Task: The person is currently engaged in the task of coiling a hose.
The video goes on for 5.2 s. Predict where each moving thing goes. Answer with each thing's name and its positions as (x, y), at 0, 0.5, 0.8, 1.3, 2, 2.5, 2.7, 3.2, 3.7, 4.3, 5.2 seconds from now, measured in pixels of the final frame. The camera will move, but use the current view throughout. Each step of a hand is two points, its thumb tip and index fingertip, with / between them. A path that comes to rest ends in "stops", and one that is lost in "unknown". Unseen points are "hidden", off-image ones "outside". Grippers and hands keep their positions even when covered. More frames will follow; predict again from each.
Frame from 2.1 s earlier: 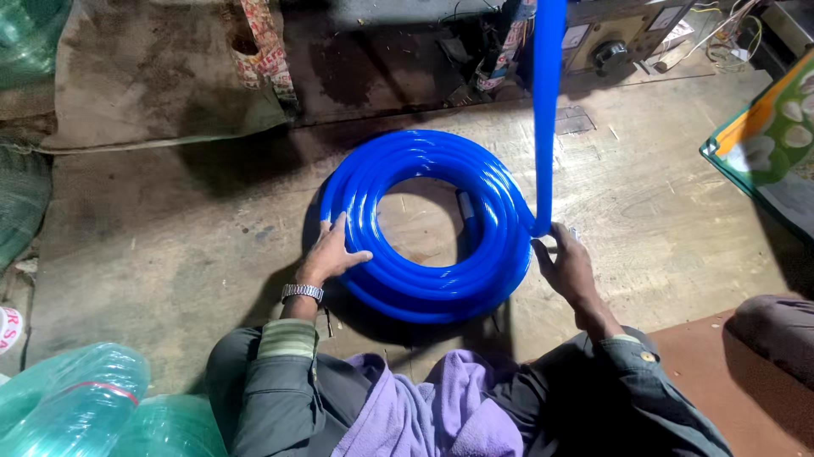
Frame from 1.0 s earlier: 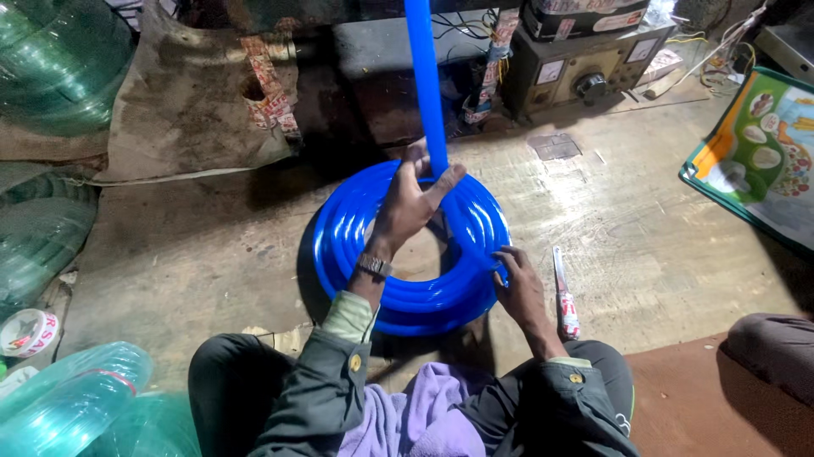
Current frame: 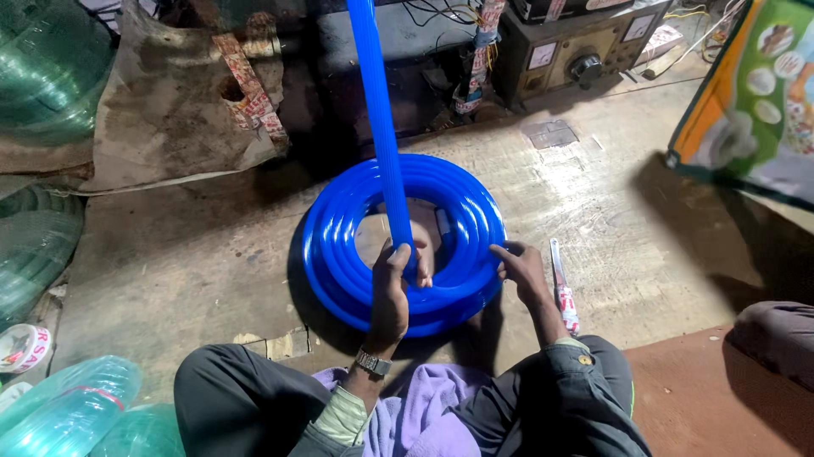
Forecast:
left hand: (405, 246)/(427, 251) (417, 248)/(422, 285) (417, 258)/(422, 291) (408, 276)/(421, 304) (393, 288)/(411, 307) (384, 289)/(400, 306) (378, 286)/(396, 300) (374, 290)/(376, 287) (370, 294)/(366, 291) (361, 296)/(324, 294) (350, 289)/(317, 280)
right hand: (488, 242)/(502, 245) (496, 237)/(508, 229) (493, 248)/(504, 239) (490, 251)/(503, 243) (484, 262)/(499, 239) (482, 264)/(499, 240) (479, 264)/(498, 241) (457, 324)/(459, 307) (459, 315)/(459, 306) (443, 323)/(443, 318) (421, 329)/(419, 322)

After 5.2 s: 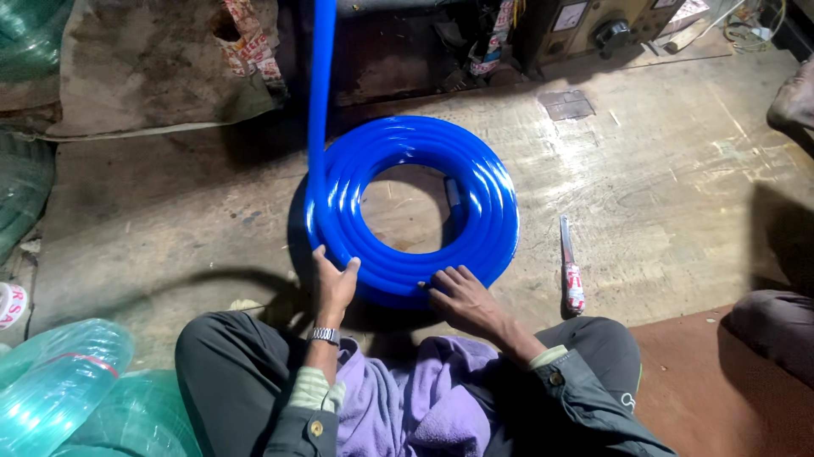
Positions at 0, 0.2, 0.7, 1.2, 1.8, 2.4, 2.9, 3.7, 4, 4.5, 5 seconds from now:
blue hose: (411, 143) (408, 144) (406, 142) (400, 139) (395, 140) (398, 138) (399, 138) (394, 134) (390, 135) (387, 133) (399, 135)
left hand: (355, 257)/(320, 246) (355, 261)/(322, 245) (322, 204)/(286, 189) (329, 204)/(304, 174) (326, 203)/(305, 177) (322, 192)/(305, 168) (326, 194)/(317, 165) (325, 191)/(328, 173) (322, 188)/(327, 172) (313, 181)/(330, 170) (320, 191)/(329, 172)
right hand: (430, 301)/(429, 294) (430, 304)/(427, 303) (423, 302)/(423, 300) (382, 295)/(383, 292) (377, 290)/(375, 285) (366, 284)/(360, 278) (362, 280)/(359, 274) outside outside (474, 3)/outside (459, 40)/(470, 22)

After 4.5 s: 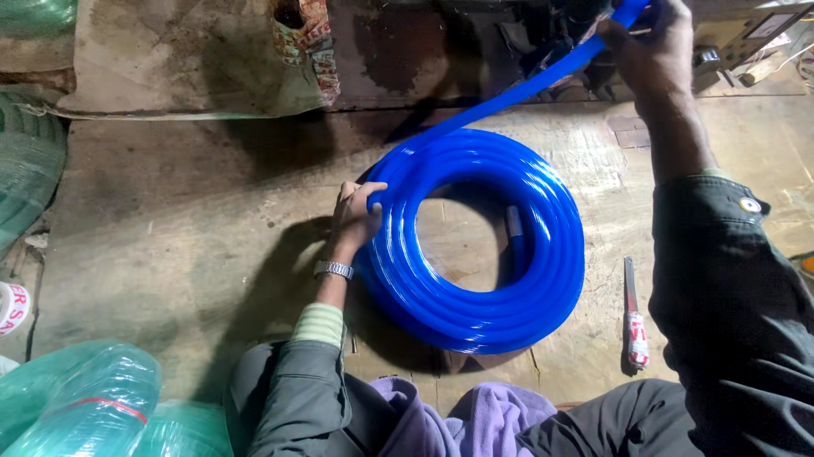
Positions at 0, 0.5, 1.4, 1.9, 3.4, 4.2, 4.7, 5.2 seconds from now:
blue hose: (467, 159) (476, 159) (476, 159) (477, 158) (479, 158) (488, 160) (495, 162) (495, 163)
left hand: (376, 205)/(384, 184) (374, 209)/(384, 187) (375, 220)/(380, 191) (372, 215)/(382, 187) (369, 199)/(379, 186) (384, 229)/(364, 210) (381, 230)/(364, 211) (381, 236)/(361, 215)
right hand: (601, 23)/(618, 2) (567, 62)/(587, 43) (585, 83)/(604, 65) (572, 100)/(586, 74) (577, 139)/(590, 125) (611, 113)/(625, 97) (644, 152)/(658, 146) (609, 187)/(636, 177)

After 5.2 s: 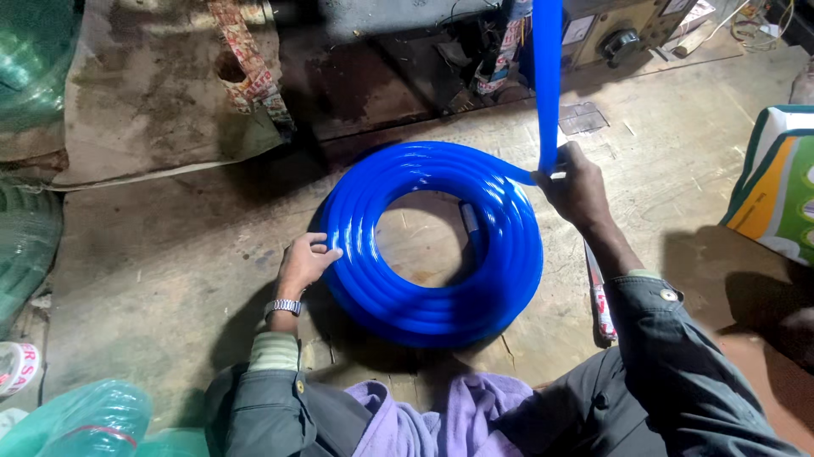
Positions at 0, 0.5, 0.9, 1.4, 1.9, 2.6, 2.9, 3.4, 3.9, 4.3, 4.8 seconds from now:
blue hose: (430, 170) (430, 170) (434, 173) (451, 178) (444, 182) (442, 192) (450, 195) (457, 200) (448, 196) (445, 195) (437, 187)
left hand: (341, 253)/(323, 237) (334, 231)/(326, 220) (438, 84)/(432, 66) (542, 38)/(535, 42) (528, 120)/(519, 104) (515, 193)/(514, 177) (516, 213)/(511, 195) (518, 234)/(511, 212) (523, 256)/(522, 231) (506, 263)/(511, 243) (491, 270)/(502, 262)
right hand: (536, 174)/(556, 161) (535, 193)/(556, 183) (519, 217)/(542, 210) (524, 235)/(532, 219) (527, 253)/(530, 218) (538, 258)/(538, 226) (547, 260)/(543, 225) (554, 241)/(555, 229) (542, 256)/(552, 234) (530, 258)/(550, 240) (526, 267)/(547, 240)

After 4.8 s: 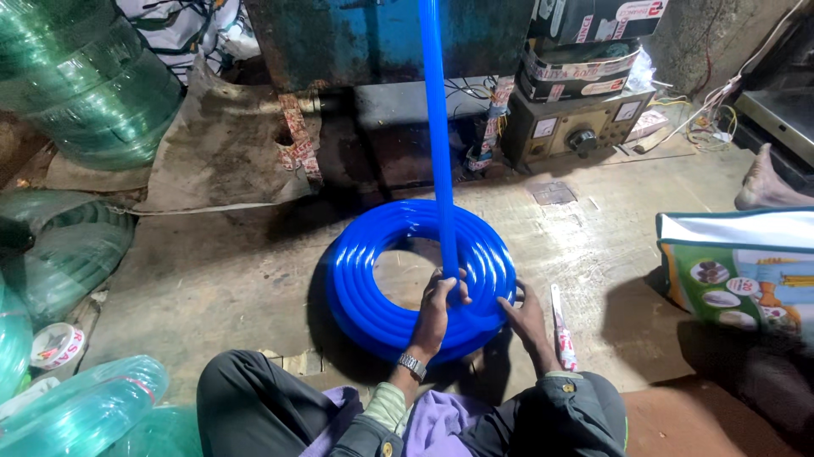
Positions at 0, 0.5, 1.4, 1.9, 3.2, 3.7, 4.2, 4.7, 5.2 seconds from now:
left hand: (451, 276)/(462, 274) (457, 279)/(456, 287) (389, 225)/(384, 217) (387, 242)/(402, 237) (355, 275)/(376, 274) (355, 282)/(372, 288) (373, 287)/(372, 295) (360, 286)/(360, 284) (340, 242)/(326, 232)
right hand: (494, 296)/(514, 278) (495, 298)/(514, 280) (492, 301)/(513, 284) (496, 302)/(516, 285) (487, 312)/(514, 296) (474, 328)/(487, 306) (433, 369)/(439, 354) (428, 360)/(432, 351) (413, 352)/(417, 349)

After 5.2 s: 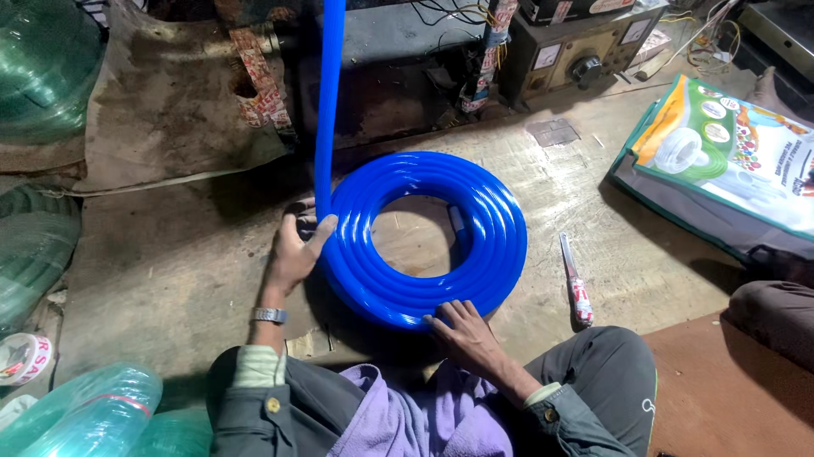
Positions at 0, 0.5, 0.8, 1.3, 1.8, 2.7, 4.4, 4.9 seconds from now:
blue hose: (422, 176) (412, 176) stops
left hand: (336, 219)/(315, 206) (312, 226)/(326, 234) (316, 234)/(319, 233) (323, 230)/(321, 239) (324, 236)/(318, 243) (325, 241)/(313, 238) (324, 235)/(313, 215) (324, 238)/(323, 217)
right hand: (430, 329)/(434, 324) (425, 333)/(409, 318) (422, 333)/(422, 333) (418, 336)/(420, 336) (400, 339)/(403, 340) (396, 333)/(394, 329) unknown

